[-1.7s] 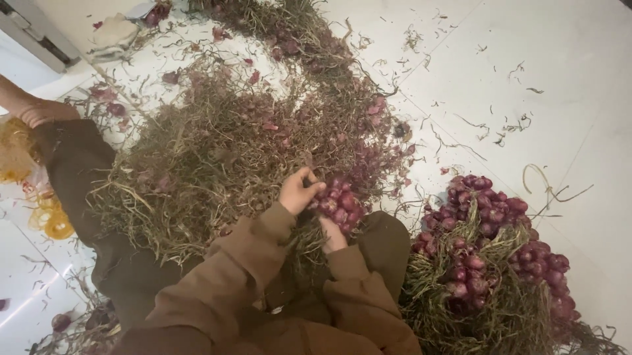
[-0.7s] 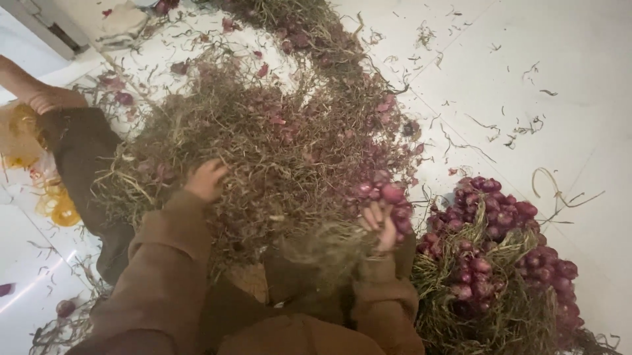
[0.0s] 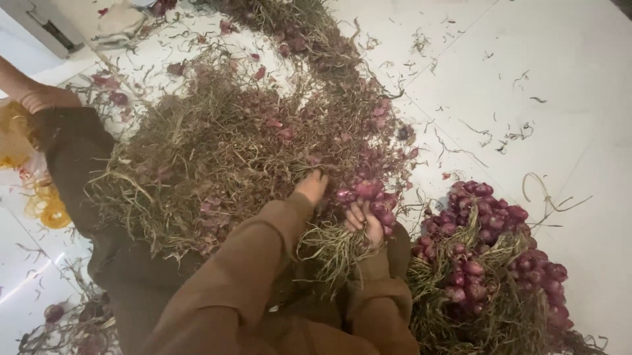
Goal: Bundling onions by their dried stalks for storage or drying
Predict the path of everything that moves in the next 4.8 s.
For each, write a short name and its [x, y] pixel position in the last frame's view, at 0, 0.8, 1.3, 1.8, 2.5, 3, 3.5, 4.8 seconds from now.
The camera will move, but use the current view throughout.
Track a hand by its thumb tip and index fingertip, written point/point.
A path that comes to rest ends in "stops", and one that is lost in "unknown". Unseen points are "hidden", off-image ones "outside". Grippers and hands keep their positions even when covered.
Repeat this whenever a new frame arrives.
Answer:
bunch of red onions with dried stalks: [359, 212] [341, 209] [336, 208] [342, 200] [335, 215] [326, 242] [327, 244] [311, 247]
left hand: [324, 185]/[320, 182] [338, 193]/[328, 191] [292, 172]/[280, 145] [318, 252]/[305, 257] [70, 223]/[69, 216] [84, 202]/[89, 200] [60, 205]/[63, 209] [123, 210]/[125, 204]
right hand: [371, 199]/[361, 199] [325, 208]/[318, 196] [329, 197]/[327, 198] [340, 191]/[332, 203] [337, 208]/[337, 224] [327, 235]/[319, 252] [324, 241]/[321, 255] [301, 248]/[313, 265]

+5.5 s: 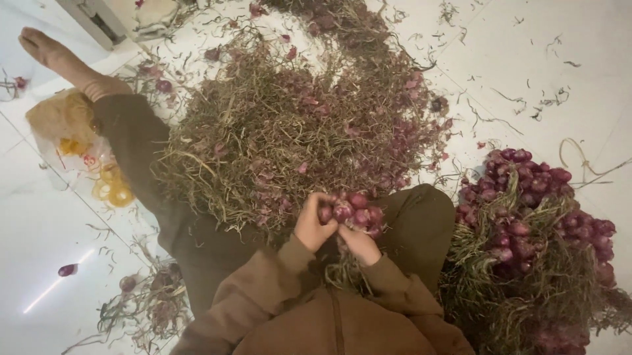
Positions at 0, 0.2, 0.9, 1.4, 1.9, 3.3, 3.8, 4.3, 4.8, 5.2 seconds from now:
bunch of red onions with dried stalks: [351, 219] [357, 209] [339, 218] [331, 231] [354, 169] [349, 185] [351, 188] [353, 185] [358, 189] [346, 200]
thin rubber band: hidden hidden hidden hidden [348, 186] [372, 205] [377, 211] hidden hidden hidden
left hand: [337, 222]/[328, 206] [338, 235]/[326, 228] [308, 213]/[331, 202] [336, 202]/[335, 204] [340, 192]/[341, 196] [340, 188]/[337, 182] [338, 191]/[342, 186] [343, 206]/[330, 185] [334, 261]/[340, 238] [329, 182]/[331, 156]
right hand: [331, 224]/[335, 239] [344, 196]/[344, 205] [352, 220]/[344, 225] [328, 215]/[325, 215] [360, 174]/[367, 174] [354, 187]/[356, 195] [356, 186]/[356, 189] [340, 191]/[350, 175] [363, 200]/[359, 197] [349, 219]/[350, 206]

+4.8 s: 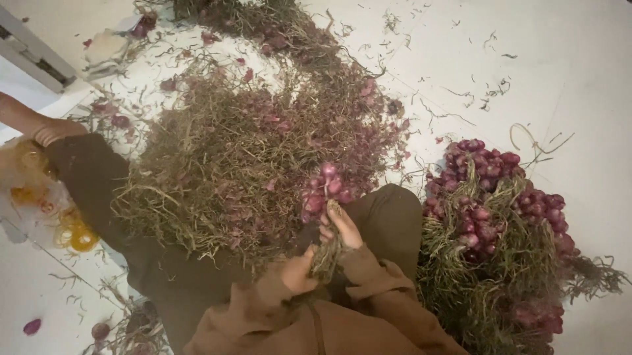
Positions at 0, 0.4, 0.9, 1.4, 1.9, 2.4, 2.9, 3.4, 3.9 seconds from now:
bunch of red onions with dried stalks: [326, 202] [315, 213] [313, 226] [315, 220] [322, 218] [324, 218] [322, 224] [463, 225] outside
left hand: [309, 277]/[313, 252] [296, 198]/[295, 172] [303, 220]/[304, 204] [295, 214]/[288, 199] [293, 222]/[281, 202] [294, 230]/[295, 227] [228, 201]/[211, 172] [236, 218]/[230, 201] [238, 222]/[234, 203]
right hand: [331, 212]/[327, 209] [320, 232]/[320, 219] [320, 240]/[317, 227] [323, 235]/[321, 220] [326, 232]/[329, 217] [318, 238]/[319, 220] [326, 242]/[325, 224] [463, 253]/[456, 219] outside

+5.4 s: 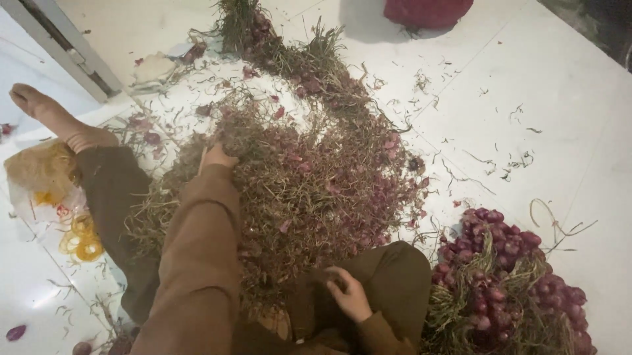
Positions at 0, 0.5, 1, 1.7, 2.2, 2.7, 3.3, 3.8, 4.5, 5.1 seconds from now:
heap of dried stalks and onion skins: [252, 187] [255, 173] [237, 198] [223, 205] [204, 191] stops
tangled clump of uncleaned onions: [324, 74] [324, 74] [324, 74] [324, 74] [324, 74] [324, 74] [324, 74] [286, 113] [304, 235] [271, 241]
left hand: [235, 162]/[220, 143] [248, 138]/[239, 102] [266, 224]/[272, 196] [251, 279]/[246, 279] [264, 247]/[261, 242] [344, 182]/[347, 166] [336, 218]/[340, 218] [290, 88]/[252, 55] [292, 236]/[295, 225] [230, 262]/[253, 257]
right hand: [331, 284]/[326, 272] [328, 277]/[323, 266] [326, 279]/[322, 266] [301, 285]/[301, 269] [304, 269]/[300, 261] [309, 272]/[315, 247] [353, 230]/[355, 219] [340, 246]/[344, 237] [335, 211]/[343, 203] [284, 300]/[282, 277]

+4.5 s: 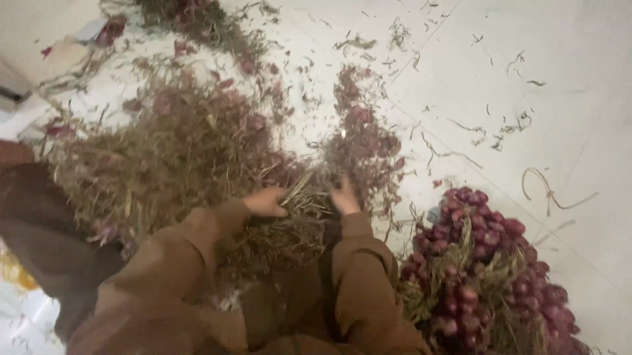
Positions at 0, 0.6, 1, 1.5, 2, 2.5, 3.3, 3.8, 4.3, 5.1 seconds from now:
small bunch of red onions: hidden hidden hidden [270, 191] [301, 267] [310, 265] [312, 235] [308, 240] [311, 243] [377, 254]
tangled clump of uncleaned onions: [296, 212] [263, 222] [258, 224] [270, 216] hidden hidden hidden hidden hidden hidden
left hand: [284, 214]/[287, 203] [224, 247]/[246, 239] [227, 263]/[245, 256] [275, 206]/[279, 197] [306, 267]/[301, 259] [248, 192]/[253, 179] [308, 262]/[310, 259] [312, 253]/[307, 230] [290, 230]/[286, 232] [273, 279]/[282, 267]
right hand: [327, 185]/[335, 176] [281, 278]/[278, 256] [304, 299]/[299, 283] [304, 269]/[292, 256] [294, 278]/[305, 250] [300, 273]/[301, 257] [316, 242]/[313, 230] [314, 245]/[312, 248] [314, 245]/[309, 241] [378, 256]/[372, 261]

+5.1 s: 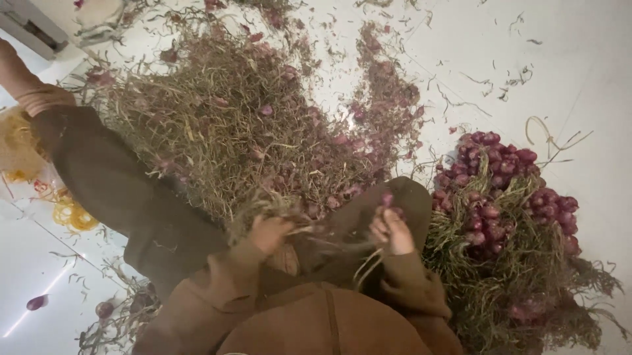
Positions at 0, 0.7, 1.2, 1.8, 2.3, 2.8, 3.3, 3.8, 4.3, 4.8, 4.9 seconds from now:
small bunch of red onions: [386, 205] [354, 238] [344, 227] [343, 213] [350, 199] [360, 194] [332, 198] [332, 196] [338, 197] [331, 196] [330, 196]
left hand: [284, 238]/[292, 227] [361, 220]/[375, 207] [355, 224]/[350, 222] [334, 182]/[334, 179] [311, 217]/[319, 203] [291, 185]/[295, 169] [312, 192]/[310, 191] [314, 196]/[310, 196] [317, 204]/[317, 200] [305, 199]/[299, 195] [300, 195]/[296, 191]
right hand: [387, 207]/[381, 213] [350, 253]/[344, 252] [355, 244]/[347, 225] [339, 220]/[341, 224] [347, 204]/[346, 209] [350, 202]/[349, 201] [310, 212]/[319, 202] [318, 209]/[318, 201] [322, 208]/[328, 199] [323, 207]/[325, 198] [326, 204]/[327, 194]

